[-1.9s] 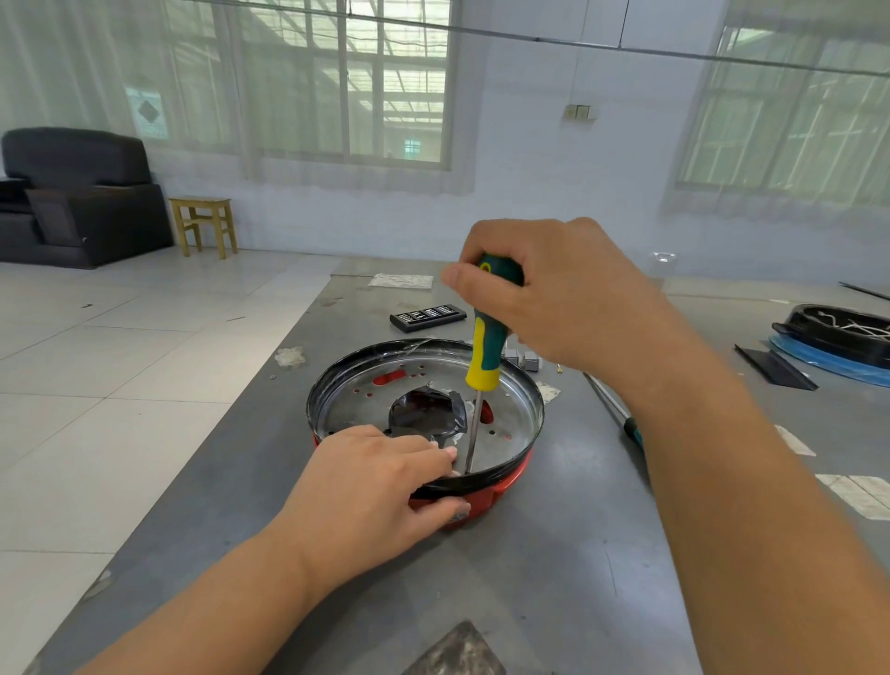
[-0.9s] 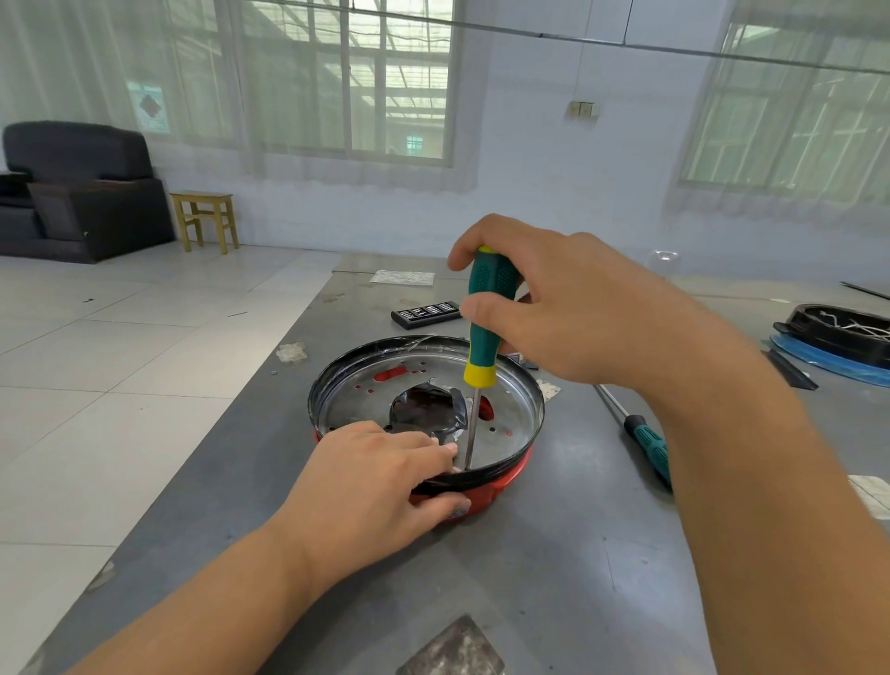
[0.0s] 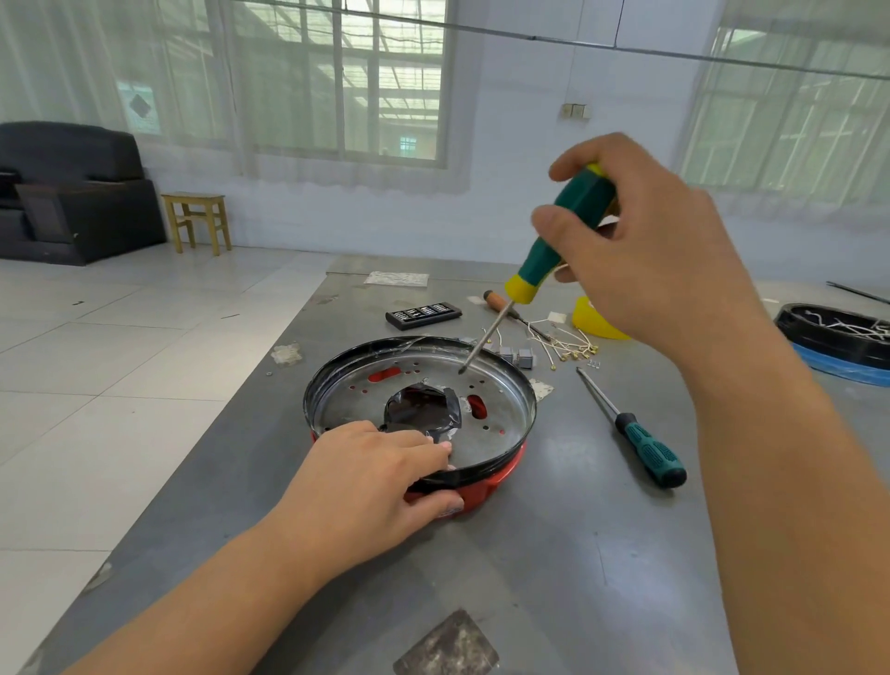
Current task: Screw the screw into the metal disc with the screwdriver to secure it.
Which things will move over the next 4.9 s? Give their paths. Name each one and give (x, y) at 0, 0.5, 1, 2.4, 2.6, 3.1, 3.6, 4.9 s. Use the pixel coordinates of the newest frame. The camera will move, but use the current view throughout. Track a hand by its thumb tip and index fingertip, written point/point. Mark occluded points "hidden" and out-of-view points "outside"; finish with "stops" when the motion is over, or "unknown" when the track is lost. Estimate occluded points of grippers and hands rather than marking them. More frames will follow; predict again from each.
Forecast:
round metal disc with black rim and red base: (420, 412) (409, 415) (413, 407) (393, 323) (396, 323) (395, 321) (399, 323) (389, 332)
green and yellow screwdriver: (540, 264) (584, 390) (549, 444) stops
left hand: (465, 497)/(448, 467) (449, 500)/(443, 476) (436, 509)/(438, 493) (368, 397)/(355, 372) (369, 401)/(359, 379) (369, 397)/(358, 379) (346, 356)/(362, 360) (289, 355)/(353, 352)
right hand: (539, 201)/(552, 175) (590, 381)/(617, 372) (551, 413)/(547, 418) (444, 399)/(428, 416) (449, 411)/(427, 420) (455, 396)/(432, 431) (455, 396)/(453, 440) (441, 400)/(434, 441)

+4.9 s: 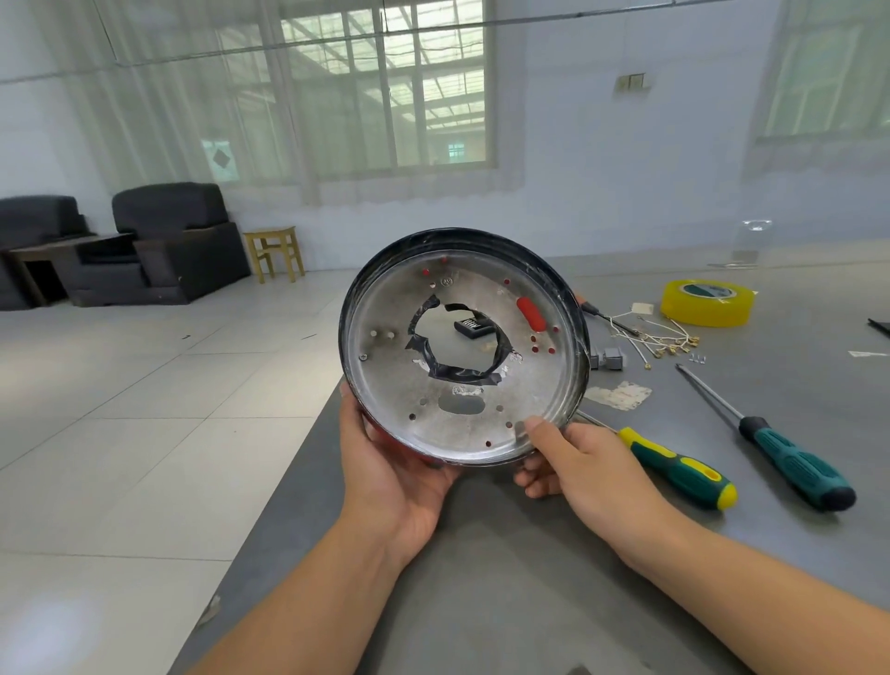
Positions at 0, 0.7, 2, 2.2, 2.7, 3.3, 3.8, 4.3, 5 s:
round metal disc with black rim and red base: (463, 345) (467, 332) (479, 332) (478, 333) (479, 335) (482, 337) (484, 335) (486, 334) (509, 327)
left hand: (365, 378)/(428, 369) (356, 368)/(423, 356) (358, 363)/(427, 353) (359, 363)/(428, 353) (359, 364)/(426, 352) (363, 363)/(433, 351) (365, 364)/(437, 351) (364, 364)/(439, 353) (496, 394)/(461, 380)
right hand: (527, 415)/(523, 461) (529, 413)/(517, 458) (532, 428)/(516, 431) (531, 425)/(517, 431) (529, 424)/(521, 453) (534, 426)/(517, 436) (539, 423)/(514, 428) (541, 421)/(517, 431) (557, 415)/(539, 407)

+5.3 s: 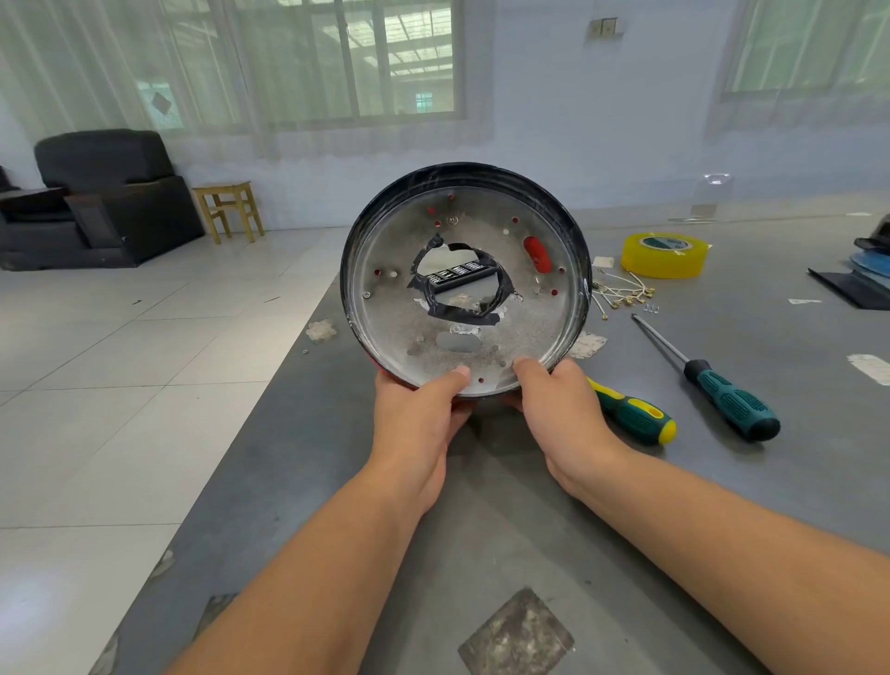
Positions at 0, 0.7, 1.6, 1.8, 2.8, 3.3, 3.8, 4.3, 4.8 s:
round metal disc with black rim and red base: (466, 280) (418, 278) (428, 273) (427, 271) (440, 278) (457, 282) (469, 280) (486, 283) (491, 282)
small silver screw: hidden hidden (651, 310) (650, 309) (480, 367) (474, 380) (476, 386) stops
left hand: (466, 372)/(430, 344) (435, 362)/(407, 343) (442, 356)/(417, 331) (440, 354)/(415, 331) (441, 360)/(416, 339) (448, 363)/(419, 342) (452, 362)/(416, 342) (464, 359)/(419, 335) (458, 363)/(417, 337)
right hand: (516, 361)/(505, 366) (512, 335)/(515, 369) (647, 309)/(655, 309) (651, 306)/(659, 311) (494, 367)/(481, 362) (475, 377)/(476, 374) (480, 374)/(478, 375) (477, 377)/(476, 379) (473, 384)/(487, 382)

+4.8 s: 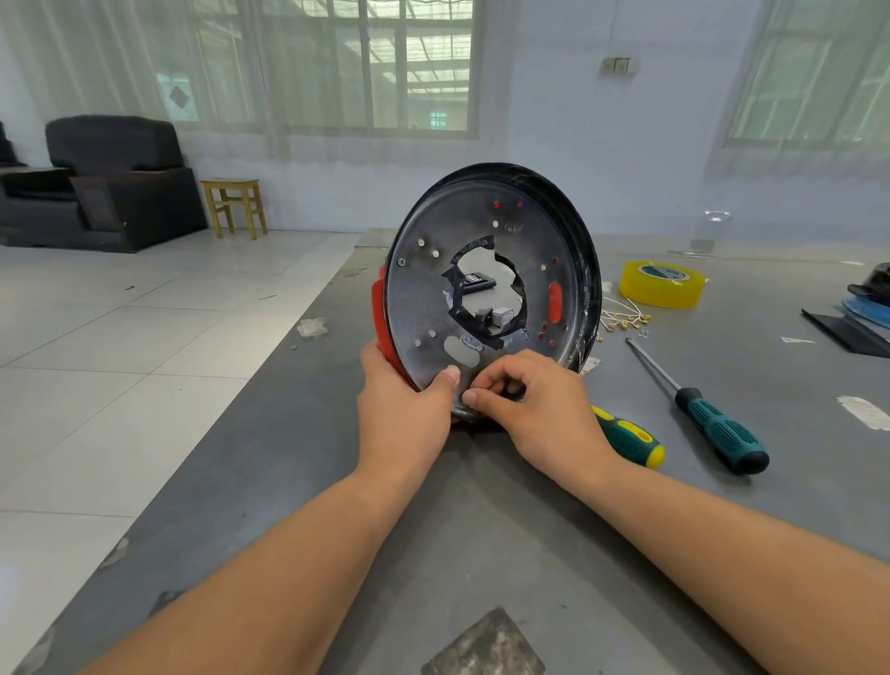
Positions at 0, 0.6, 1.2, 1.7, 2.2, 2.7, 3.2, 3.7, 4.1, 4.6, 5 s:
round metal disc with black rim and red base: (488, 291) (481, 292) (420, 285) (367, 277) (395, 273) (407, 272) (409, 274) (430, 276) (445, 276) (447, 277) (458, 279)
green and yellow screwdriver: (626, 437) (626, 437) (589, 401) (539, 405) (514, 429) (515, 428) (515, 428) (504, 427) (524, 453) (519, 437) (530, 456)
small silver screw: (466, 395) (460, 395) (409, 375) (409, 375) (409, 375) (415, 377) (418, 378) (421, 379) (431, 379) stops
left hand: (448, 370)/(409, 340) (444, 368)/(409, 347) (404, 355)/(356, 340) (365, 357)/(323, 342) (386, 350)/(336, 335) (392, 353)/(344, 331) (395, 353)/(346, 330) (395, 358)/(348, 325) (405, 358)/(360, 324) (406, 357)/(361, 324) (411, 358)/(368, 321)
right hand: (462, 392)/(476, 391) (459, 390)/(475, 393) (566, 406)/(579, 379) (537, 413)/(528, 385) (511, 436)/(500, 411) (511, 434)/(500, 409) (513, 435)/(498, 409) (519, 439)/(505, 404) (488, 438)/(506, 450) (500, 430)/(518, 444) (508, 424)/(501, 471)

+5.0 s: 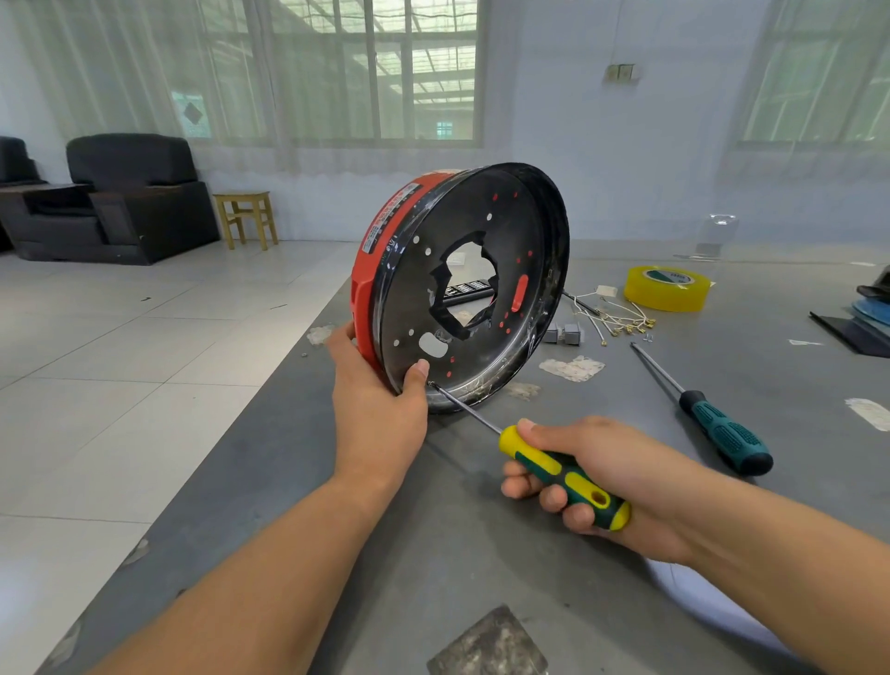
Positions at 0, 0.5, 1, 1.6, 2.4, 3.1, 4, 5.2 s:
round metal disc with black rim and red base: (462, 287) (451, 284) (452, 281) (452, 278) (410, 286) (417, 295) (419, 294) (433, 296)
green and yellow screwdriver: (531, 457) (526, 430) (528, 442) (536, 439) (508, 407) (515, 413) (518, 409) (524, 401)
small silver screw: (432, 384) (428, 384) (430, 384) (428, 381) (399, 385) (408, 393) (415, 395) (422, 396)
left hand: (418, 364)/(375, 328) (414, 363)/(371, 327) (415, 362)/(371, 325) (413, 360)/(368, 323) (386, 361)/(334, 331) (390, 365)/(342, 333) (393, 366)/(348, 337) (405, 368)/(361, 339)
right hand: (512, 427)/(505, 473) (517, 434)/(537, 428) (510, 450)/(543, 444) (533, 421)/(515, 434) (539, 420)/(559, 397) (569, 385)/(564, 431) (563, 421)/(574, 410) (585, 359)/(587, 413)

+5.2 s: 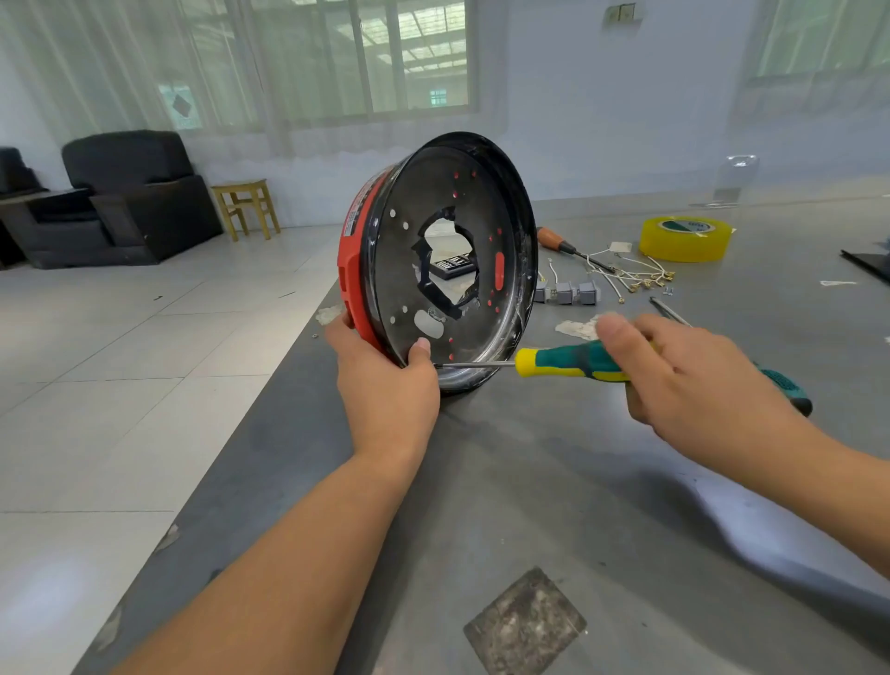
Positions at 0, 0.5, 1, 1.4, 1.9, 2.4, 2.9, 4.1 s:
round metal disc with black rim and red base: (439, 262) (447, 262) (443, 262) (438, 263) (441, 263) (421, 260) (393, 249) (514, 223)
green and yellow screwdriver: (544, 362) (551, 366) (549, 379) (550, 386) (550, 392) (539, 399) (613, 364) (597, 371)
small silver screw: (437, 365) (441, 367) (441, 365) (438, 364) (436, 364) (421, 354) (421, 354) hidden
left hand: (417, 339)/(369, 313) (422, 340)/(373, 311) (420, 338)/(371, 312) (416, 336)/(366, 316) (418, 336)/(368, 314) (404, 331)/(355, 318) (392, 325)/(353, 316) (549, 308)/(505, 295)
right hand: (607, 311)/(611, 369) (597, 332)/(612, 366) (579, 381)/(600, 385) (556, 411)/(589, 378) (554, 371)/(560, 420) (543, 410)/(571, 414) (610, 368)/(630, 364) (585, 298)/(572, 293)

